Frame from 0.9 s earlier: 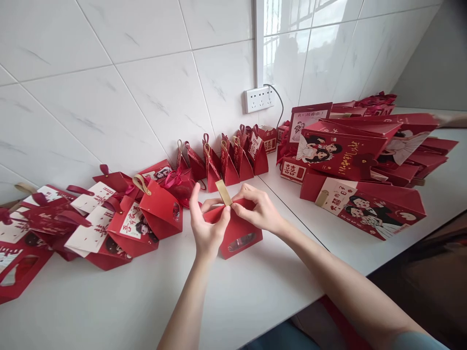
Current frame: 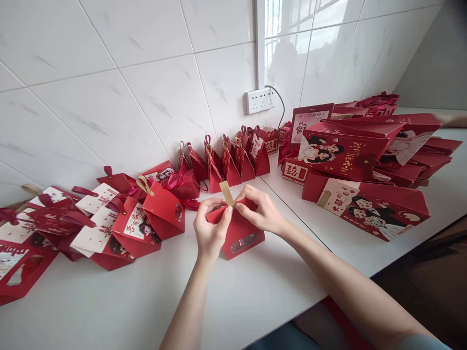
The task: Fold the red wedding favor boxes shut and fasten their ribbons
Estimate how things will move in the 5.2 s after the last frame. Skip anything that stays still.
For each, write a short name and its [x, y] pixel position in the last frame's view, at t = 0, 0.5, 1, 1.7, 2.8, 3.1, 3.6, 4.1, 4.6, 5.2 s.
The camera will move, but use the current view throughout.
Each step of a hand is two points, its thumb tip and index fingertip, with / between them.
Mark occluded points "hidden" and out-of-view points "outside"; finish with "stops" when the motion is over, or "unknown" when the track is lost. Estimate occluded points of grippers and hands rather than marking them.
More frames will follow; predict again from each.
left hand: [231, 206]/[223, 203] [231, 207]/[231, 209] [230, 207]/[232, 210] [231, 207]/[233, 209] [228, 208]/[230, 215] stops

